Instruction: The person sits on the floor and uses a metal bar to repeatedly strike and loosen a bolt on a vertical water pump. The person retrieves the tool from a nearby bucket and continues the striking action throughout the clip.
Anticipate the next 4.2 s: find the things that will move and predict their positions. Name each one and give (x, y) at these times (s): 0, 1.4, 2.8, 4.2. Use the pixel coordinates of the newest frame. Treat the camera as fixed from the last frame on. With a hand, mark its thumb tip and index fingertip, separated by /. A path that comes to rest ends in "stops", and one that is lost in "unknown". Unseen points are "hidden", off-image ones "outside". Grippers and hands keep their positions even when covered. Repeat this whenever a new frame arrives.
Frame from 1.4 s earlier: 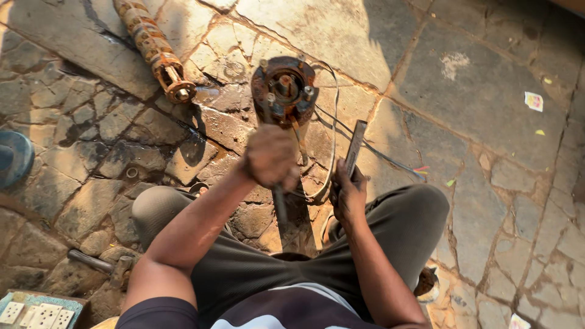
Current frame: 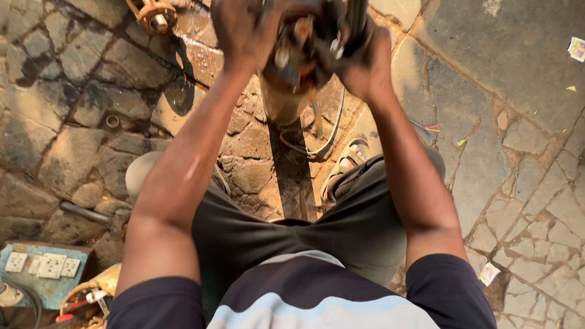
rusty cylindrical pump motor: (292, 59) (290, 44) stops
long screwdriver: hidden (309, 140) (352, 102) (380, 100)
flat metal bar: (355, 23) outside (433, 191) (561, 174)
right hand: (317, 46)/(341, 36) (429, 36)/(433, 42) (424, 187)/(417, 185) (521, 192)/(503, 193)

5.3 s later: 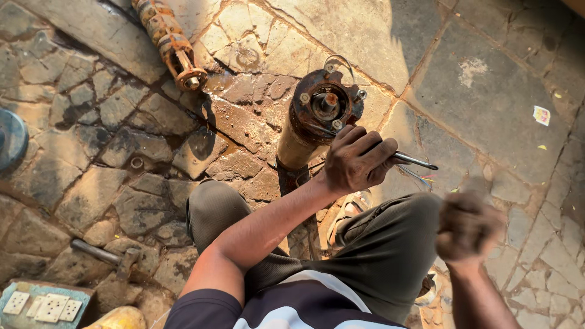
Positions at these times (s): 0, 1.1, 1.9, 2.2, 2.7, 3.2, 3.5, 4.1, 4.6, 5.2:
long screwdriver: (384, 154) (370, 148) (385, 164) (379, 166) (381, 165) (391, 151) (390, 149) (397, 166) (386, 161) (382, 160)
flat metal bar: (472, 208) (441, 203) (507, 222) (446, 211) (462, 249) (487, 232) (492, 232) (486, 207) (489, 222) (490, 240)
left hand: (401, 158)/(393, 147) (388, 154)/(380, 143) (410, 174)/(402, 166) (405, 176)/(394, 168) (401, 168)/(393, 166) (419, 161)/(402, 153) (418, 159)/(403, 151) (420, 173)/(407, 167) (415, 176)/(396, 162) (405, 171)/(391, 160)
right hand: (463, 216)/(449, 210) (429, 207)/(427, 215) (487, 248)/(468, 244) (453, 229)/(456, 229) (444, 235)/(456, 240) (482, 230)/(462, 229) (477, 216)/(463, 221) (475, 225)/(452, 225) (480, 248)/(455, 239) (440, 211)/(435, 222)

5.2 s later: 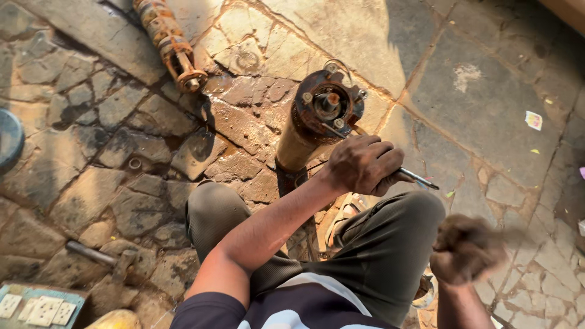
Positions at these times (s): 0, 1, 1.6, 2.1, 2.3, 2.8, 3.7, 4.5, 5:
long screwdriver: (382, 160) (376, 156) (380, 163) (385, 161) (385, 158) (386, 136) (386, 124) (290, 97) (243, 84)
flat metal bar: (489, 239) (479, 232) (475, 241) (456, 201) (474, 228) (491, 167) (508, 163) (467, 133) (439, 157)
left hand: (405, 171)/(391, 161) (398, 169)/(383, 160) (407, 171)/(386, 166) (405, 164)/(392, 161) (407, 159)/(394, 155) (411, 138)/(403, 129) (401, 123)/(402, 113) (374, 109)/(375, 106) (250, 79)/(263, 92)
right hand: (440, 210)/(435, 222) (448, 233)/(439, 238) (461, 252)/(452, 242) (453, 215)/(448, 223) (482, 221)/(460, 222) (488, 186)/(469, 197) (479, 143)/(485, 169) (466, 154)/(456, 162) (434, 173)/(439, 152)

